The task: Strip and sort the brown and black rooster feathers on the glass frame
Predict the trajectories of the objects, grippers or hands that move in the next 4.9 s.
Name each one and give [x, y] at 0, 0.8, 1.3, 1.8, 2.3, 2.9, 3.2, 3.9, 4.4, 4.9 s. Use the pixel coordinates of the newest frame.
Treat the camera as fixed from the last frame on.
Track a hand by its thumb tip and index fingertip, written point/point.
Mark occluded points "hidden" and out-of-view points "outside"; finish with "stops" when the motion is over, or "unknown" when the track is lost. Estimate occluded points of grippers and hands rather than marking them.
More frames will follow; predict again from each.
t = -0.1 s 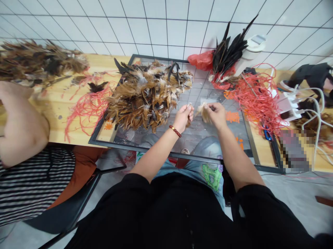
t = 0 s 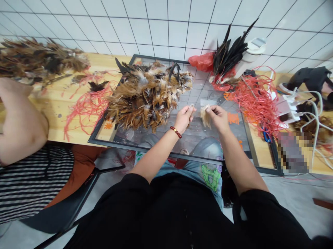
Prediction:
small bunch of brown feathers: [206, 116] [208, 115] [198, 118] [198, 119] [199, 119] [198, 119] [199, 118] [199, 120] [196, 120] [198, 117]
left hand: [195, 106]/[195, 111] [195, 108]/[196, 114] [198, 109]/[197, 115] [198, 110]/[199, 113] [199, 110]/[201, 111] [197, 108]/[197, 113] [195, 106]/[196, 112] [198, 108]/[199, 111] [199, 108]/[200, 112] [208, 112]/[203, 120]
right hand: [206, 108]/[206, 111] [213, 105]/[213, 108] [200, 112]/[202, 112] [199, 111]/[198, 113] [199, 111]/[198, 112] [200, 112]/[202, 114] [206, 108]/[209, 109] [199, 112]/[202, 118] [198, 114]/[200, 114] [203, 115]/[204, 115]

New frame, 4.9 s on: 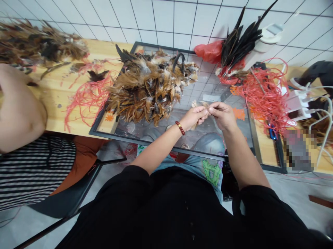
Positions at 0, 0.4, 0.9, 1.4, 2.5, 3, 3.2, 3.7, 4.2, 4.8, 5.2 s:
left hand: [213, 106]/[206, 115] [211, 108]/[207, 116] [207, 106]/[203, 113] [206, 103]/[202, 111] [198, 99]/[196, 106] [201, 101]/[198, 108] [200, 99]/[198, 106] [199, 106]/[198, 112] [205, 118]/[202, 125] unknown
right hand: [207, 109]/[208, 109] [206, 107]/[207, 110] [237, 94]/[237, 96] unknown

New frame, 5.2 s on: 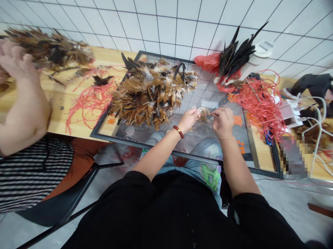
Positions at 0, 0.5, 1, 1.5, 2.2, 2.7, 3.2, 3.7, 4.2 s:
left hand: [201, 111]/[199, 118] [211, 125]/[206, 131] [210, 117]/[207, 123] [200, 111]/[200, 117] [202, 114]/[202, 120] [205, 111]/[204, 119] [206, 108]/[206, 114] [208, 113]/[208, 113] [210, 118]/[208, 116]
right hand: [212, 114]/[210, 114] [207, 118]/[206, 120] [208, 116]/[207, 119] [204, 119]/[203, 122] [204, 120]/[203, 122] [207, 116]/[208, 119] [206, 117]/[206, 120] [215, 111]/[215, 114] [217, 111]/[218, 112]

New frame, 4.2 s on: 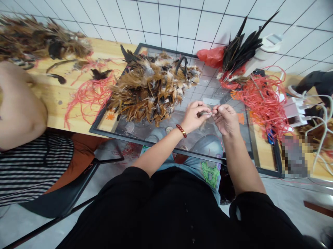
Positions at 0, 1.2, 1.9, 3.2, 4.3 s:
left hand: [211, 115]/[210, 113] [212, 118]/[209, 122] [210, 115]/[207, 122] [211, 121]/[208, 125] [208, 110]/[206, 111]
right hand: [219, 108]/[221, 109] [212, 111]/[219, 107] [211, 110]/[209, 109] [208, 115]/[209, 116] [207, 113]/[211, 111]

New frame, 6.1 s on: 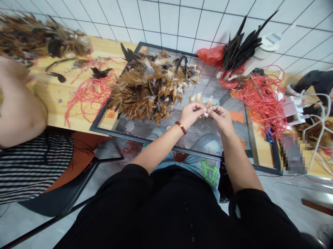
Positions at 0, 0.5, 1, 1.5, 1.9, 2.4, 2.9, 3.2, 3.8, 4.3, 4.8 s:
right hand: [207, 111]/[208, 112] [208, 110]/[210, 110] [208, 112]/[205, 110] [206, 110]/[206, 112] [207, 111]/[207, 113] [204, 113]/[206, 112] [211, 109]/[214, 111] [215, 105]/[217, 110] [216, 105]/[219, 109] [214, 106]/[217, 110] [207, 109]/[211, 112]

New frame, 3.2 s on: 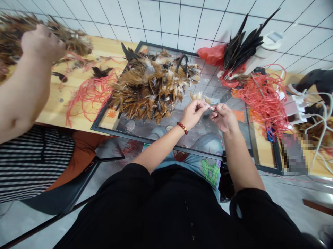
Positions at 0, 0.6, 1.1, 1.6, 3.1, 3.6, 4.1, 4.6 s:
small bunch of brown feathers: [203, 103] [207, 106] [207, 106] [203, 109] [204, 114] [205, 115] [204, 114] [206, 111]
left hand: [210, 107]/[203, 109] [206, 111]/[206, 106] [207, 107]/[206, 110] [208, 102]/[204, 110] [212, 107]/[205, 111] [210, 110]/[204, 112] [208, 110]/[201, 109] [208, 114]/[202, 109]
right hand: [215, 105]/[218, 109] [217, 104]/[219, 109] [214, 106]/[217, 109] [207, 108]/[211, 112] [208, 108]/[207, 109] [212, 107]/[212, 110] [214, 106]/[214, 111] [211, 105]/[209, 108]

